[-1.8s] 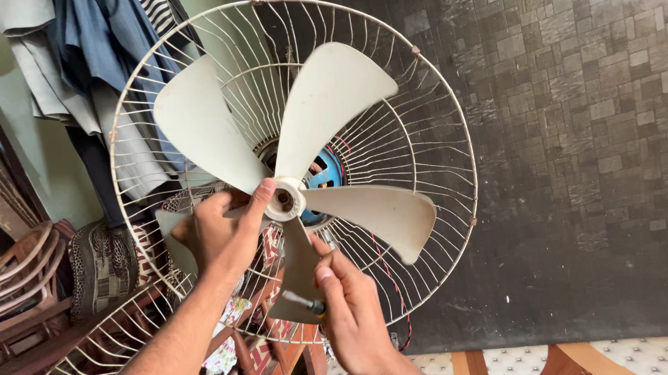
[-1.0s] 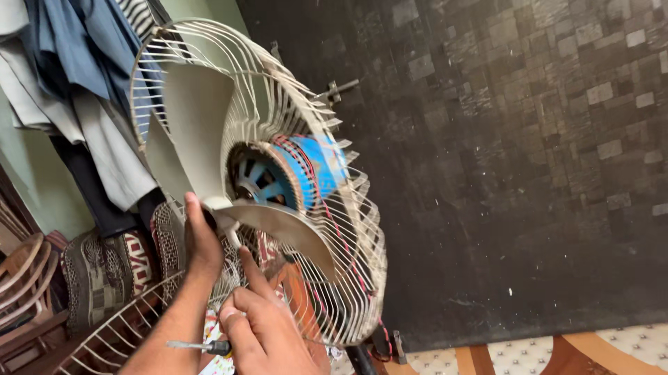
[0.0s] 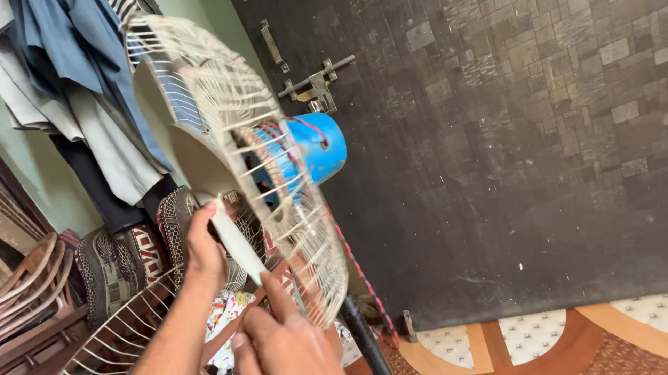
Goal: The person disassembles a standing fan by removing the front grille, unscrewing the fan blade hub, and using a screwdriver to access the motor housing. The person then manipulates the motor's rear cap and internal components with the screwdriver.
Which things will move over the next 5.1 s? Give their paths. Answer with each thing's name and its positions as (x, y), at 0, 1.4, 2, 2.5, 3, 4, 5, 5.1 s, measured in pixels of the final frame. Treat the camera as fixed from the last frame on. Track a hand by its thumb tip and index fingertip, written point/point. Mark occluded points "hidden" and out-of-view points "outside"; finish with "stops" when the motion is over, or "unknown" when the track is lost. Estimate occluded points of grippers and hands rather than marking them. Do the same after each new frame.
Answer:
white five-blade fan propeller: (209, 196) (199, 208) (207, 207) (210, 200) (213, 201) stops
left hand: (207, 204)/(228, 206) (142, 172)/(221, 198) (104, 163)/(188, 177) (145, 178)/(204, 183) (215, 209)/(213, 188) (224, 199)/(214, 218) (215, 202)/(220, 200) (215, 199)/(218, 203)
right hand: (238, 341)/(245, 327) (208, 374)/(219, 372) outside/(221, 370) outside/(222, 365) outside/(224, 369) outside/(223, 367) (226, 372)/(241, 359) (225, 370)/(242, 362)

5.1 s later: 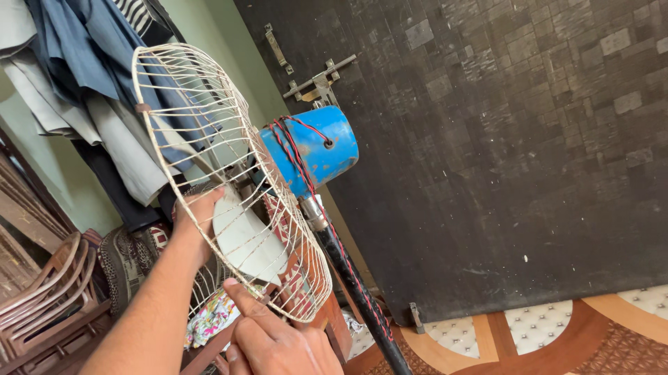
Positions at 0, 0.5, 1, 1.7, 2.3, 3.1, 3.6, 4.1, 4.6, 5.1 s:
white five-blade fan propeller: (224, 195) (220, 192) (233, 180) (252, 184) (262, 172) (302, 160) (333, 134) (327, 139) (319, 137) (319, 137)
yellow-handled screwdriver: hidden hidden (267, 374) (233, 350) (300, 295) (430, 175) (391, 198) (379, 168) (356, 193) (293, 176)
standing fan with blue motor and rear wire grille: (297, 153) (296, 154) (301, 152) (314, 155) (312, 143) (318, 136) (326, 121) (308, 131) stops
left hand: (223, 191)/(225, 196) (228, 194)/(218, 192) (236, 179)/(241, 201) (250, 183)/(249, 188) (262, 168)/(266, 185) (317, 183)/(260, 159) (328, 209)/(259, 172) (326, 214)/(286, 186) (299, 189)/(311, 163) (297, 185)/(326, 193)
right hand: (235, 348)/(251, 341) (250, 343)/(259, 333) (290, 323)/(298, 319) (248, 285)/(259, 298) (315, 236)/(322, 244) (451, 122)/(448, 138) (394, 142)/(392, 155) (387, 119)/(386, 143) (356, 151)/(359, 169) (350, 160)/(351, 174)

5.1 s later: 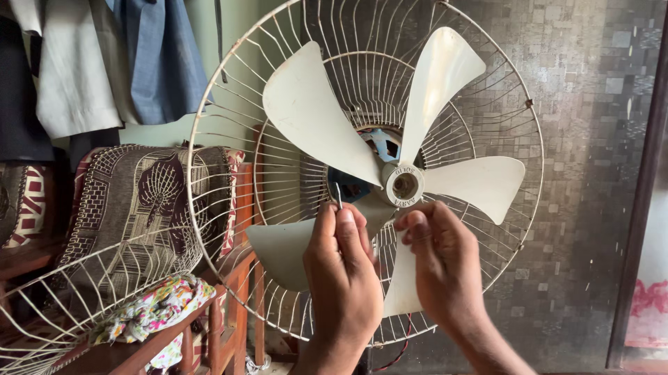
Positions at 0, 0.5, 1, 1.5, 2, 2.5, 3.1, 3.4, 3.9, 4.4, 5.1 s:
white five-blade fan propeller: (404, 185) (404, 185) (404, 185) (401, 186) (398, 184) (397, 181) (390, 187) (379, 187) (378, 185) (359, 187) (363, 190)
yellow-handled screwdriver: (339, 205) (402, 280) (352, 221) (328, 221) hidden hidden (323, 187) (299, 192) (300, 199) (287, 192) (281, 221)
standing fan with blue motor and rear wire grille: (368, 169) (368, 169) (368, 169) (364, 170) (357, 168) (354, 165) (354, 170) (357, 163) (374, 163) (366, 166) (377, 178)
left hand: (347, 217)/(365, 234) (403, 285)/(397, 290) (388, 242)/(333, 212) (352, 244)/(328, 215) (351, 238)/(324, 215) (347, 235)/(320, 212) (319, 215)/(305, 186) (311, 235)/(292, 180) (314, 234)/(307, 183) (317, 217)/(294, 173) (299, 214)/(299, 183)
right hand: (415, 216)/(401, 226) (448, 209)/(443, 209) (477, 167)/(458, 194) (396, 194)/(419, 169) (398, 183)/(406, 172) (398, 179)/(405, 168) (400, 195)/(396, 187) (393, 199)/(403, 180) (386, 196)/(405, 169) (372, 201)/(396, 167) (361, 315)/(368, 281)

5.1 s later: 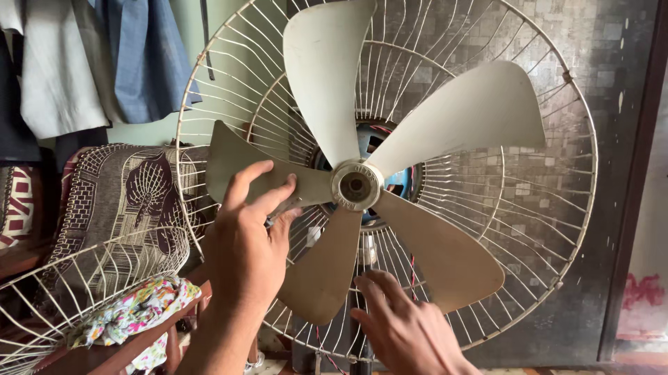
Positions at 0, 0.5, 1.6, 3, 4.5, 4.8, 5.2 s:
white five-blade fan propeller: (356, 186) (330, 185) (315, 184) (353, 185) (350, 183) (349, 184) (338, 185)
yellow-handled screwdriver: (270, 221) (260, 223) (275, 249) (303, 248) (293, 231) (291, 229) (286, 216)
standing fan with blue motor and rear wire grille: (371, 174) (357, 176) (348, 171) (376, 173) (370, 173) (370, 174) (360, 166)
left hand: (289, 214)/(288, 181) (276, 211)/(275, 177) (284, 228)/(260, 180) (304, 238)/(293, 194) (318, 229)/(293, 189) (313, 230)/(290, 188) (322, 217)/(314, 186)
right hand: (357, 316)/(364, 280) (339, 346)/(344, 302) (340, 281)/(344, 257) (382, 283)/(382, 244) (371, 281)/(372, 226) (368, 269)/(375, 222) (357, 213)/(346, 204)

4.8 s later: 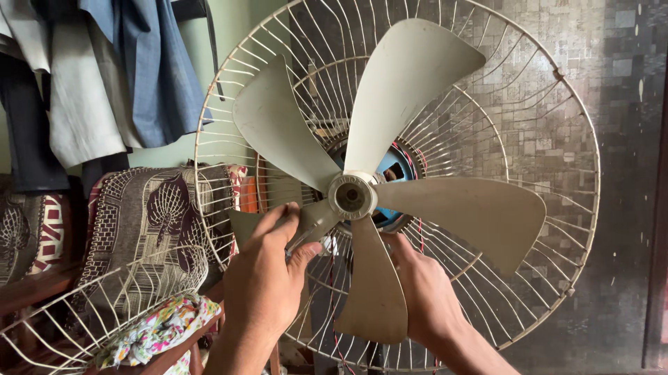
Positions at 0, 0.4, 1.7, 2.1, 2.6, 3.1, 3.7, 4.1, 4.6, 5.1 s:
white five-blade fan propeller: (351, 196) (339, 198) (345, 207) (347, 214) (347, 212) (345, 206) (354, 204) stops
yellow-handled screwdriver: (295, 244) (289, 231) (285, 218) (290, 210) (285, 217) (293, 208) (304, 207) (308, 213) (322, 215) (336, 218)
standing fan with blue motor and rear wire grille: (374, 184) (360, 178) (375, 187) (381, 192) (375, 189) (373, 187) (374, 184) (371, 185) (372, 186) (365, 186)
left hand: (317, 243)/(293, 203) (324, 230)/(316, 200) (334, 186)/(328, 202) (342, 183)/(321, 194) (338, 184)/(324, 199) (337, 169)/(327, 185) (354, 169)/(341, 188) (346, 168)/(338, 189) (367, 225)/(312, 176) (370, 222)/(333, 186)
right hand: (376, 281)/(382, 232) (359, 225)/(350, 216) (347, 231)/(339, 208) (351, 245)/(349, 204) (352, 231)/(351, 201) (346, 217)/(346, 200) (344, 218)/(350, 195) (342, 217)/(348, 195) (351, 220)/(353, 196) (353, 223)/(352, 198)

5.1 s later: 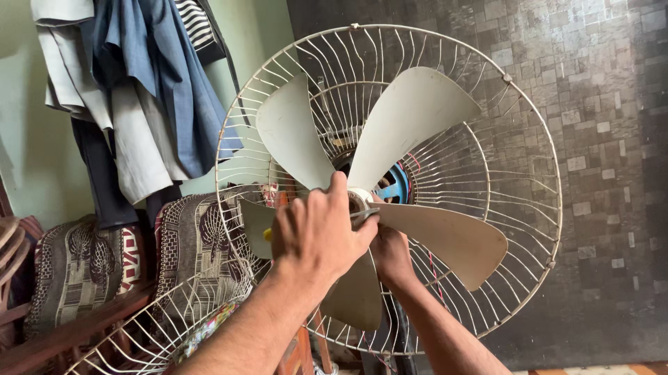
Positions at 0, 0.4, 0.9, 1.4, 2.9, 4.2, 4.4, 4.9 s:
white five-blade fan propeller: (353, 205) (354, 205) (353, 206) (351, 212) (346, 203) (362, 187) (359, 187) (356, 187)
yellow-handled screwdriver: (339, 219) (346, 216) (345, 224) (331, 212) (331, 226) (305, 231) (302, 235) (314, 223)
standing fan with blue motor and rear wire grille: (371, 189) (372, 189) (374, 190) (372, 192) (372, 182) (372, 170) stops
left hand: (369, 219)/(335, 192) (368, 216)/(334, 197) (374, 213)/(335, 204) (366, 235)/(326, 179) (356, 227)/(327, 196) (329, 222)/(301, 218) (330, 222)/(304, 224) (311, 225)/(306, 226)
right hand: (363, 222)/(360, 200) (359, 216)/(354, 201) (358, 216)/(356, 204) (360, 223)/(361, 199) (380, 209)/(365, 204) (395, 208)/(394, 188) (396, 208)/(391, 190) (400, 211)/(397, 191)

